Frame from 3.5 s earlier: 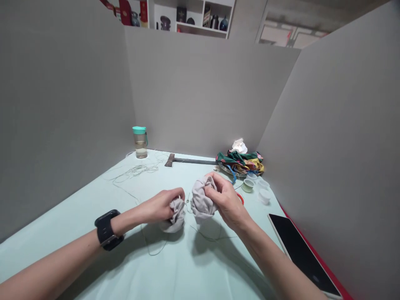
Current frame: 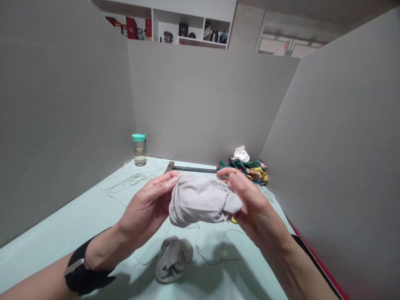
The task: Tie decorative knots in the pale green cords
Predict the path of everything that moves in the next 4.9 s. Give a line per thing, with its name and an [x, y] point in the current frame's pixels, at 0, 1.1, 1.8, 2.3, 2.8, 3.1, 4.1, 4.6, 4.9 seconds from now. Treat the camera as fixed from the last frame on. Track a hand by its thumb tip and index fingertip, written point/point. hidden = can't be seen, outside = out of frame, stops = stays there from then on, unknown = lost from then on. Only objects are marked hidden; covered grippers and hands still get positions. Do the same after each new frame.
light gray arm sleeve: [202, 199] [193, 199] [192, 202] [190, 215] [210, 210] [217, 206] [194, 187] [215, 190] [210, 197]
left hand: [185, 177]/[188, 186] [197, 195]/[200, 185] [193, 201]/[186, 199] [196, 193]/[183, 203] [199, 214]/[202, 197] [195, 218]/[202, 193] [170, 160]/[173, 166] [184, 179]/[176, 186] unknown
right hand: [228, 170]/[221, 177] [189, 209]/[188, 203] [213, 185]/[209, 197] [198, 203]/[206, 195] [226, 188]/[223, 186] [231, 177]/[231, 176] [229, 178]/[228, 177] [242, 166]/[241, 172] [225, 177]/[226, 180]

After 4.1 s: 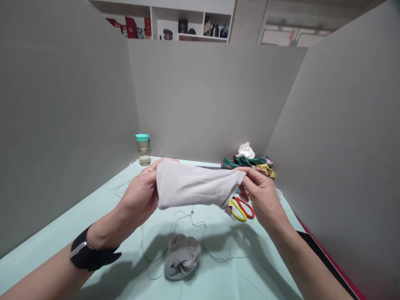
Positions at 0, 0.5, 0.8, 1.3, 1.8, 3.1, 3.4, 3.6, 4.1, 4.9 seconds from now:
light gray arm sleeve: [197, 185] [218, 188] [214, 195] [201, 213] [203, 229] [221, 256] [223, 220] [231, 219] [219, 221] [217, 224]
left hand: [172, 159]/[175, 165] [186, 177]/[178, 184] unknown
right hand: [233, 176]/[231, 174] [246, 163]/[245, 169] [228, 175]/[230, 177] [212, 184]/[212, 195] [215, 185]/[213, 185] [221, 182]/[222, 185] [265, 158]/[267, 149] [282, 158]/[286, 157] [240, 165]/[238, 170] [224, 195]/[223, 203]

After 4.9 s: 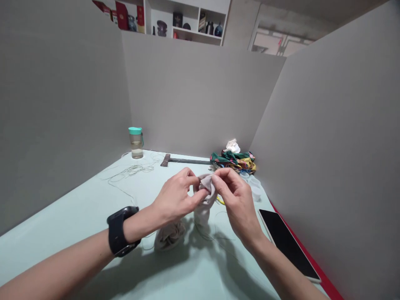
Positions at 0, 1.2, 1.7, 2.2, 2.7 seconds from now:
light gray arm sleeve: [205, 200] [190, 185] [196, 188] stops
right hand: [211, 176]/[210, 183] [206, 170]/[209, 170] [202, 173]/[201, 178] [203, 177]/[202, 177] [203, 173]/[205, 169]

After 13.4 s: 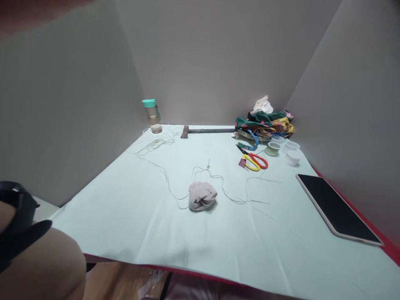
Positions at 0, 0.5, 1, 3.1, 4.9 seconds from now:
light gray arm sleeve: hidden hidden outside [311, 213] [305, 211]
light gray arm sleeve: [202, 196] [202, 196] [202, 196] [220, 171] [213, 173]

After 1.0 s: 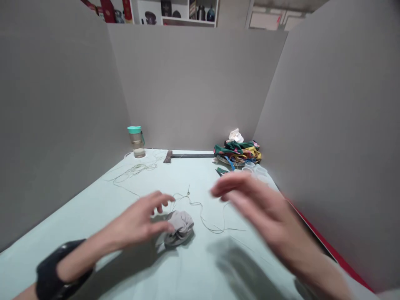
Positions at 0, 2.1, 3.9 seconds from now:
light gray arm sleeve: [331, 285] [271, 239] [265, 237]
light gray arm sleeve: [179, 228] [198, 199] [191, 202]
right hand: [205, 205]/[198, 196] [206, 183]/[202, 177] [202, 190]/[207, 189]

